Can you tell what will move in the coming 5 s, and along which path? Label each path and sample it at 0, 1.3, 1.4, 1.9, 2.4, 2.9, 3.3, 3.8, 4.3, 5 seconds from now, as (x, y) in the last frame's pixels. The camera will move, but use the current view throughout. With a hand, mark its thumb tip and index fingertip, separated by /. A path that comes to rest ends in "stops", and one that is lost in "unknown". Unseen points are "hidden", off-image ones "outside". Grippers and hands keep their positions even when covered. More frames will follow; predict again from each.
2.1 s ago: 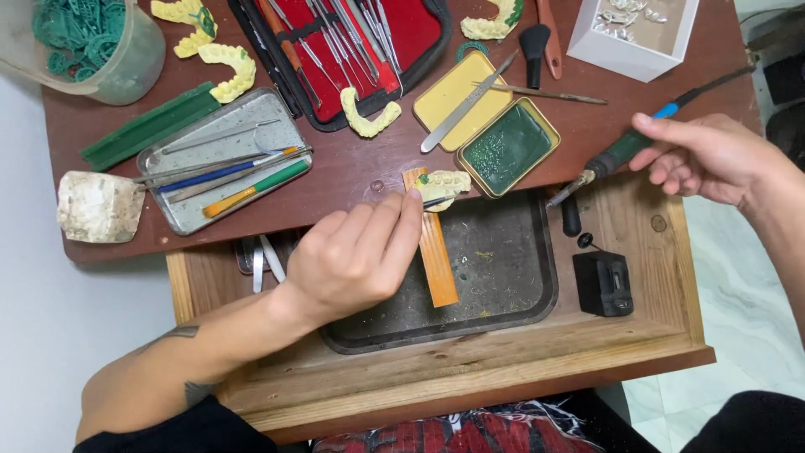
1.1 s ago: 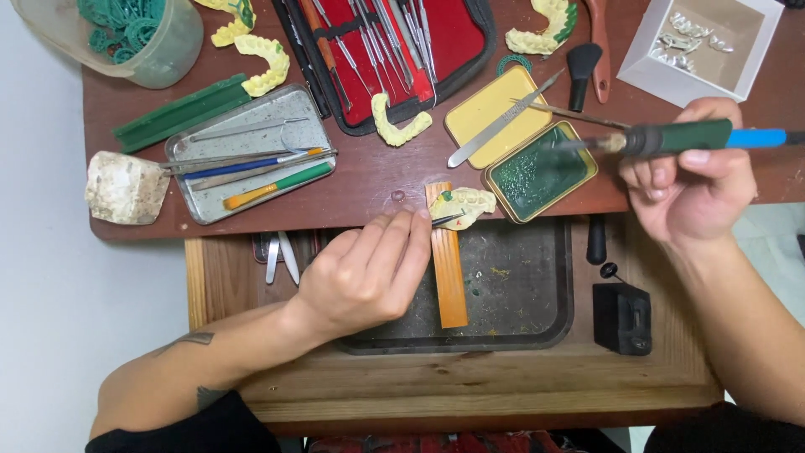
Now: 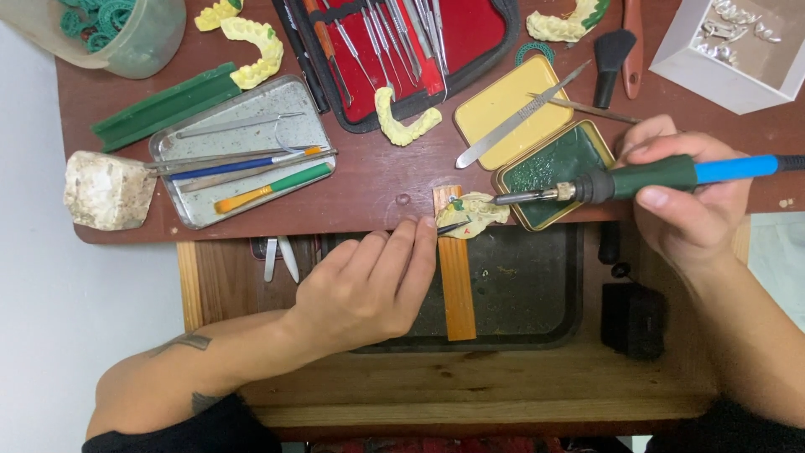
green and blue soldering iron: (642, 180) (649, 167) (652, 158) (674, 176) (615, 236) (622, 218) (612, 192) (585, 194) (575, 193) (578, 190)
metal tweezers: (443, 229) (434, 220) (440, 227) (460, 241) (425, 200) (406, 203) stops
yellow dental cast with green wax and red mark: (474, 215) (474, 215) (474, 215) (474, 215) (454, 211) (449, 217) stops
left hand: (423, 236)/(427, 222) (404, 229)/(420, 209) (407, 238)/(426, 216) (439, 243)/(452, 232) (420, 212)/(422, 200) (400, 217)/(399, 200) (392, 209)/(395, 195) (397, 214)/(397, 198) (393, 210)/(394, 197) (391, 207)/(395, 195)
right hand: (646, 199)/(637, 159) (650, 191)/(661, 145) (646, 186)/(657, 141) (694, 179)/(680, 167) (635, 244)/(615, 218) (633, 223)/(634, 204) (623, 192)/(637, 176) (595, 189)/(613, 180) (584, 192)/(608, 179) (577, 193)/(603, 180)

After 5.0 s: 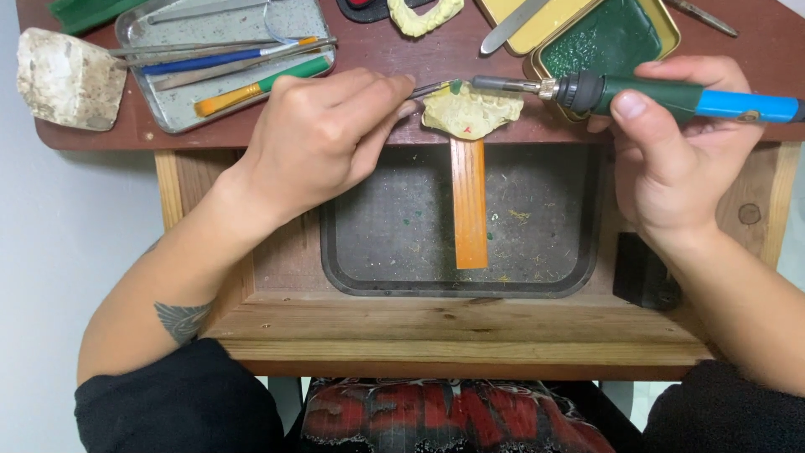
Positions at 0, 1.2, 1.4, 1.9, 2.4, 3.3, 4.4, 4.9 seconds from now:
green and blue soldering iron: (623, 93) (618, 93) (618, 93) (616, 94) (615, 95) (630, 91) (637, 88) (639, 88)
right hand: (622, 95)/(654, 79) (623, 97)/(661, 79) (629, 96)/(664, 79) (624, 99)/(661, 79) (622, 98)/(660, 81) (646, 92)/(676, 71) (655, 89)/(680, 69) (658, 90)/(680, 68)

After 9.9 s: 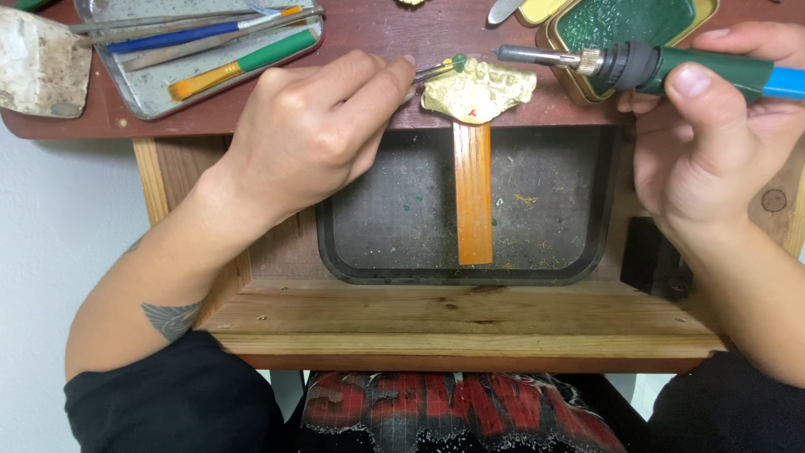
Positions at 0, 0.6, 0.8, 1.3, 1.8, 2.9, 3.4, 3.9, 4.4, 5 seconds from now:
green and blue soldering iron: (662, 68) (661, 69) (660, 70) (647, 74) (640, 76) (644, 76) (658, 76) (668, 75) stops
left hand: (398, 78)/(405, 67) (397, 76)/(405, 68) (396, 78)/(406, 65) (397, 76)/(404, 65) (401, 77)/(405, 67) (398, 80)/(405, 68) (389, 77)/(403, 66) (379, 78)/(403, 66) (386, 72)/(401, 67) (379, 74)/(401, 67)
right hand: (684, 70)/(718, 45) (684, 70)/(715, 46) (684, 71)/(715, 48) (668, 75)/(701, 50) (658, 81)/(697, 52) (669, 83)/(701, 52) (684, 82)/(713, 55) (697, 86)/(722, 49) stops

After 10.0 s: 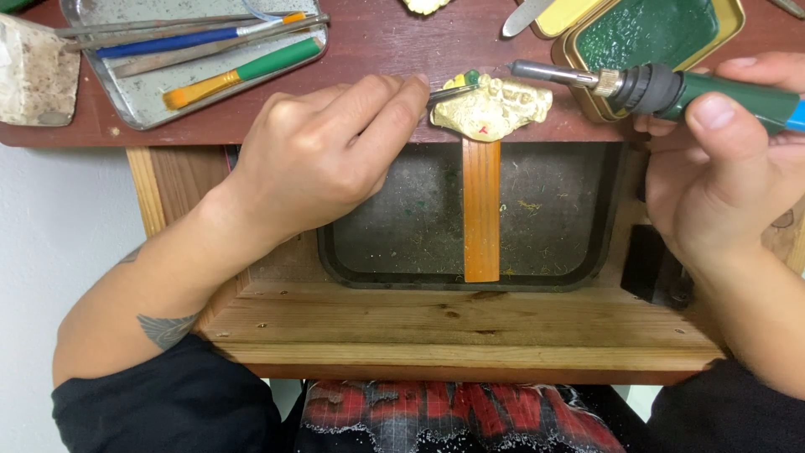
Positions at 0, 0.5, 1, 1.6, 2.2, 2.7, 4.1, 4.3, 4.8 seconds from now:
green and blue soldering iron: (683, 93) (683, 93) (683, 92) (703, 95) (731, 87) outside outside outside outside
metal tweezers: (435, 96) (438, 97) (420, 83) (400, 66) (338, 100) stops
yellow dental cast with green wax and red mark: (489, 108) (489, 108) (489, 108) (489, 108) (493, 109) (564, 310) (470, 232) (478, 243) (464, 213)
left hand: (391, 90)/(415, 84) (406, 94)/(417, 84) (387, 97)/(394, 91) (383, 64)/(383, 65) (449, 147)/(457, 127) (482, 325)/(496, 291) (476, 303)/(512, 174) (483, 305)/(462, 211) (481, 274)/(471, 248)
right hand: (713, 105)/(737, 73) (714, 105)/(742, 72) (708, 101)/(741, 73) (717, 98)/(750, 78) (751, 91)/(779, 75) outside outside outside outside

